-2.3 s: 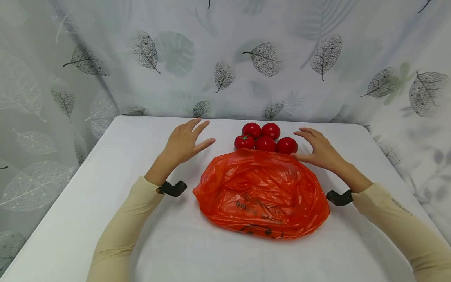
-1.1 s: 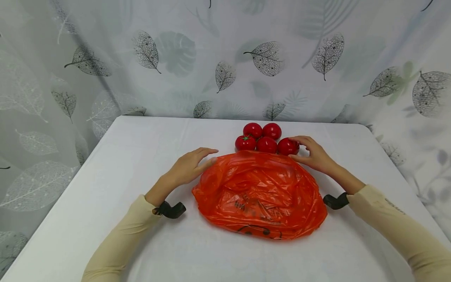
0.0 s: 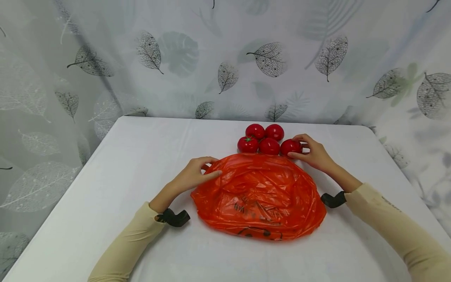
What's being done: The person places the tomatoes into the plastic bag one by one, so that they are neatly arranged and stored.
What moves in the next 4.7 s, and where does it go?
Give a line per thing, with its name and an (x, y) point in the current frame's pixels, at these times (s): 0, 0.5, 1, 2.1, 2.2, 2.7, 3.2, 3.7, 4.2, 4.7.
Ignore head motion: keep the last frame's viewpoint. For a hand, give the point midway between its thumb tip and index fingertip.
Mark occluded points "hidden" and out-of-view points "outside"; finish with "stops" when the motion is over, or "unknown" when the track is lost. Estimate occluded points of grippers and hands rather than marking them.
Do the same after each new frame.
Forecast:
red tomato: (291, 148) (294, 147) (297, 146) (301, 149) (301, 150) (298, 155) (296, 162) (290, 169) (286, 177) (282, 182)
right hand: (294, 148) (299, 145) (301, 143) (308, 146) (308, 147) (305, 153) (302, 159) (297, 167) (291, 176) (287, 182)

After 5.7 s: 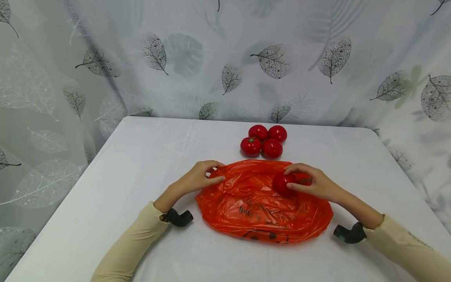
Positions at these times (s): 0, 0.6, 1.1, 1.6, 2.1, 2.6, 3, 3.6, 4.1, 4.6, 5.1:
right hand: (290, 181) (292, 174) (291, 165) (290, 154) (293, 142) (290, 137) (287, 134) (284, 131) stops

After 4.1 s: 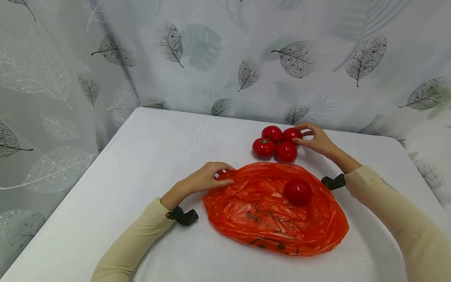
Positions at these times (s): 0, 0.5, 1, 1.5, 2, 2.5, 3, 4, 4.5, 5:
red tomato: (292, 137) (293, 138) (293, 138) (296, 137) (298, 136) (300, 136) (298, 139) (296, 148) (293, 154) (287, 162)
right hand: (297, 134) (296, 134) (297, 135) (301, 133) (304, 132) (306, 132) (305, 135) (303, 145) (301, 153) (296, 160)

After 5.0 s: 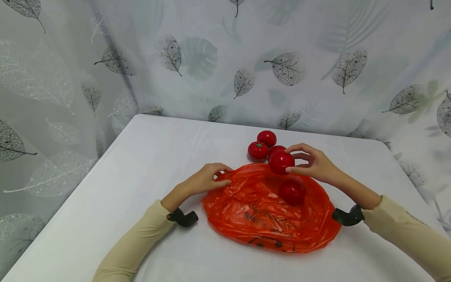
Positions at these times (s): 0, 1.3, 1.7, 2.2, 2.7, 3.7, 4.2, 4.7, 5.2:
red tomato: (281, 162) (269, 179) (268, 183) stops
right hand: (290, 161) (275, 179) (273, 182) (273, 183) (277, 178) (286, 154) (285, 153) stops

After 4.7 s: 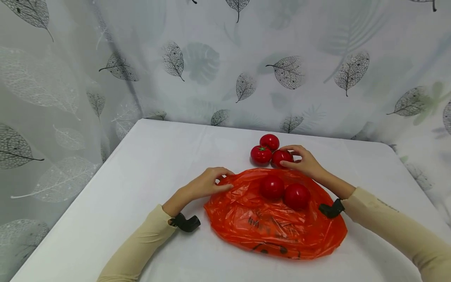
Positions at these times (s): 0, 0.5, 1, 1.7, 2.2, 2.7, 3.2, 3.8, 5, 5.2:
red tomato: (283, 159) (282, 159) (284, 157) (284, 157) (283, 160) (281, 165) (277, 173) (279, 187) (275, 215) (276, 218)
right hand: (283, 156) (285, 155) (286, 154) (287, 154) (287, 157) (286, 162) (282, 170) (283, 184) (281, 216) (280, 218)

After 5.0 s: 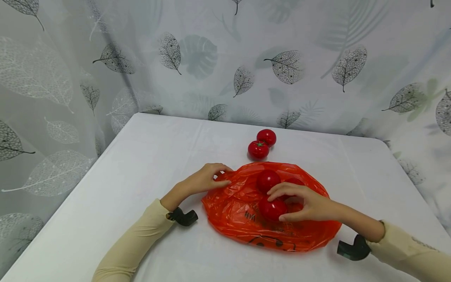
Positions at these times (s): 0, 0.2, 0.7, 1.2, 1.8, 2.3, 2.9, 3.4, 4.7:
red tomato: (272, 208) (273, 212) (272, 214) (272, 216) stops
right hand: (278, 209) (277, 212) (276, 216) (276, 216) (277, 212) (276, 203) (279, 181) (282, 158) (274, 135)

